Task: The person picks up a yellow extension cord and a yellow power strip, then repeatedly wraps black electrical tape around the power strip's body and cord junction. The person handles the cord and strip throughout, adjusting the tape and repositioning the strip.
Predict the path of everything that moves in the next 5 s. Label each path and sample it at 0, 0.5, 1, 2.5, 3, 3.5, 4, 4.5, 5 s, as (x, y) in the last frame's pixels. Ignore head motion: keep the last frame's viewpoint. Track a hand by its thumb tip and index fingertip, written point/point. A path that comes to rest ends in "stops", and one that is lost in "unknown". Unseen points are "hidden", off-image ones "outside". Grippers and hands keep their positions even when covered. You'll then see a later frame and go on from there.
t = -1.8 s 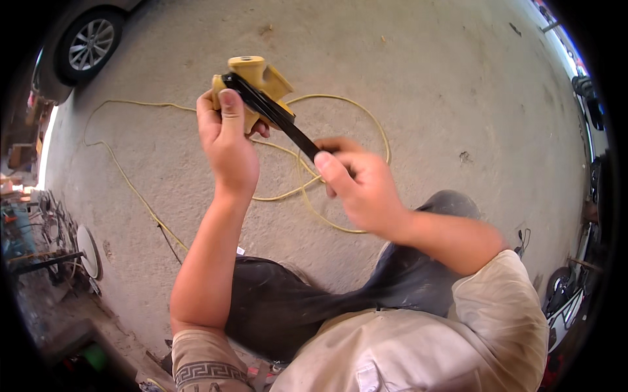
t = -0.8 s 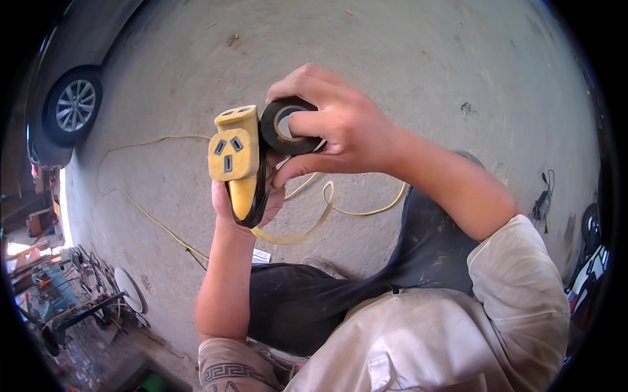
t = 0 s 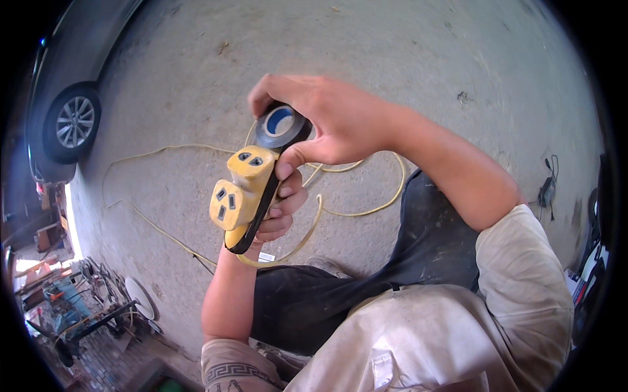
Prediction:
yellow power strip with cord: (243, 196) (260, 203) (274, 162) (232, 160) (231, 146) (267, 145) (278, 141) (291, 158) (269, 156)
black electrical tape roll: (282, 125) (303, 152) hidden (342, 54) (297, 159) (353, 173) (342, 132) (353, 137) (338, 93)
left hand: (257, 165)/(283, 178) (257, 191)/(299, 198) (242, 153)/(271, 158) (238, 178)/(237, 153) (238, 154)/(232, 140) (273, 164)/(269, 146) (258, 155)/(279, 150) (273, 174)/(275, 144) (265, 152)/(257, 145)
right hand: (281, 163)/(273, 129) (302, 186)/(275, 168) (293, 148)/(295, 139) (320, 58)/(325, 58) (267, 166)/(253, 125) (291, 169)/(285, 122) (285, 127)/(301, 131) (300, 147)/(310, 141) (311, 47)/(317, 72)

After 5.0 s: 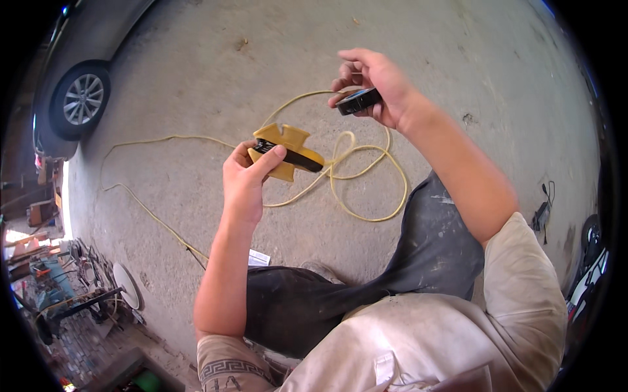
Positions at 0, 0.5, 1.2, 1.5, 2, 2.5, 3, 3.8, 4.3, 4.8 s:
yellow power strip with cord: (285, 153) (262, 140) (256, 137) (263, 136) (273, 136) (269, 143) (259, 144) (271, 147) (276, 147) (273, 152)
black electrical tape roll: (358, 101) (309, 114) (284, 140) (283, 147) (292, 148) (305, 162) (317, 192) stops
left hand: (282, 148)/(273, 142) (269, 142)/(249, 134) (256, 136)/(229, 125) (258, 141)/(246, 126) (261, 144)/(264, 138) (250, 133)/(247, 133) (238, 130)/(238, 133) (246, 131)/(249, 140) (244, 128)/(247, 137) (244, 127)/(244, 134)
right hand: (338, 55)/(341, 79) (311, 90)/(302, 107) (282, 142)/(305, 143) (277, 155)/(297, 152) (277, 167)/(297, 161) (289, 170)/(310, 166) (282, 174)/(299, 170) (285, 168)/(310, 191) (295, 171)/(320, 190) (291, 164)/(315, 190)

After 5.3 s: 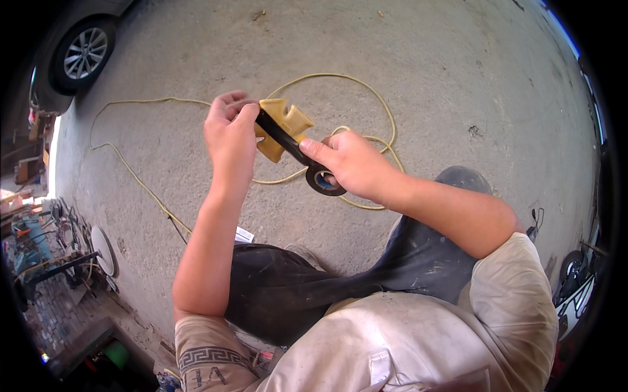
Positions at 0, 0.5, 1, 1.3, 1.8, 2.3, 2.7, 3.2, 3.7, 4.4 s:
yellow power strip with cord: (281, 129) (286, 124) (245, 101) (239, 98) (250, 103) (273, 113) (300, 142) (332, 142) (325, 130) (310, 127)
black electrical tape roll: (327, 177) (328, 175) (333, 143) (337, 132) (343, 119) (325, 125) (321, 109) (315, 85) (314, 85) (305, 93)
left hand: (254, 98)/(254, 98) (266, 97)/(255, 95) (207, 84)/(204, 86) (196, 85)/(208, 79) (202, 86)/(236, 72) (230, 89)/(263, 84) (270, 104)/(266, 94) (344, 158)/(317, 130) (322, 153)/(314, 108) (305, 129)/(281, 107)
right hand: (302, 144)/(322, 174) (303, 141)/(313, 164) (312, 147)/(315, 122) (316, 133)/(321, 127) (316, 136)/(320, 124) (309, 139)/(307, 125) (321, 151)/(296, 136) (363, 78)/(314, 74) (356, 78)/(309, 73) (354, 92)/(304, 90)

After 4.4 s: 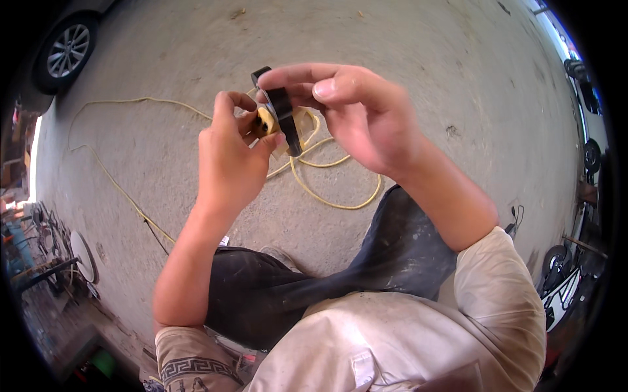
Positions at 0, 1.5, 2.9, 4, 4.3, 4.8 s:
yellow power strip with cord: (280, 127) (258, 105) (245, 123) (302, 126) (281, 115) (230, 84)
black electrical tape roll: (272, 93) (333, 115) (303, 135) (297, 71) (291, 98) (310, 145)
left hand: (275, 130)/(251, 107) (225, 93)/(256, 97) (206, 124)/(244, 97) (304, 134)/(286, 116) (279, 105)/(274, 103) (198, 82)/(220, 80)
right hand: (320, 91)/(272, 89) (294, 129)/(295, 128) (282, 154)/(275, 131) (366, 50)/(298, 44) (312, 87)/(307, 74) (277, 145)/(299, 135)

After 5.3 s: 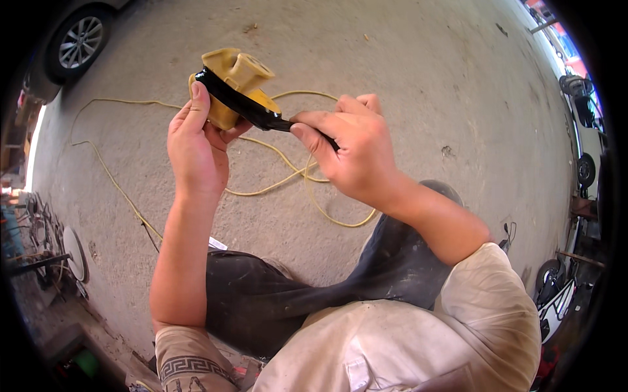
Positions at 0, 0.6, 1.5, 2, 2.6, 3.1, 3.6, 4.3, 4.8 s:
yellow power strip with cord: (233, 90) (257, 98) (319, 140) (327, 145) (258, 90) (236, 92) (258, 109) (324, 159) (332, 158)
black electrical tape roll: (327, 137) (334, 127) (315, 93) (344, 74) (325, 151) (326, 137) (314, 109) (349, 80) (370, 67)
left hand: (195, 83)/(228, 81) (219, 90)/(248, 88) (316, 148)/(302, 127) (326, 145)/(306, 136) (228, 81)/(244, 87) (196, 83)/(226, 80) (210, 92)/(249, 88) (328, 157)/(308, 151) (329, 163)/(312, 147)
right hand: (297, 134)/(304, 127) (301, 145)/(310, 133) (352, 110)/(309, 81) (398, 72)/(342, 45) (304, 154)/(315, 129) (304, 140)/(306, 119) (298, 145)/(297, 126) (397, 68)/(344, 60) (420, 61)/(402, 57)

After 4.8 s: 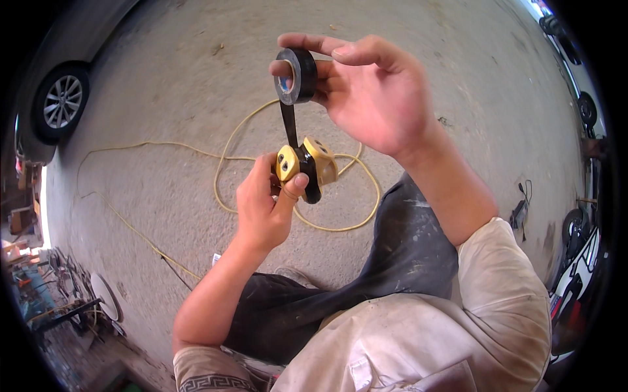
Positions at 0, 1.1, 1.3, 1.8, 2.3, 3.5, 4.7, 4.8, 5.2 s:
yellow power strip with cord: (305, 168) (196, 136) (198, 136) (257, 168) (305, 173) (199, 139) (278, 161) (264, 158) (207, 140)
black electrical tape roll: (294, 75) (285, 161) (290, 156) (286, 128) (281, 98) (284, 159) (263, 109) (254, 136) (280, 164)
left hand: (301, 175)/(284, 161) (162, 138)/(186, 129) (158, 143)/(187, 128) (211, 159)/(234, 139) (302, 175)/(290, 171) (166, 141)/(191, 133) (267, 155)/(263, 148) (249, 143)/(253, 140) (175, 137)/(202, 131)
right hand: (348, 48)/(325, 51) (264, 168)/(261, 155) (260, 167)/(259, 163) (278, 163)/(249, 139) (317, 79)/(267, 81) (265, 167)/(265, 159) (311, 124)/(246, 93) (291, 152)/(241, 112) (257, 177)/(267, 153)

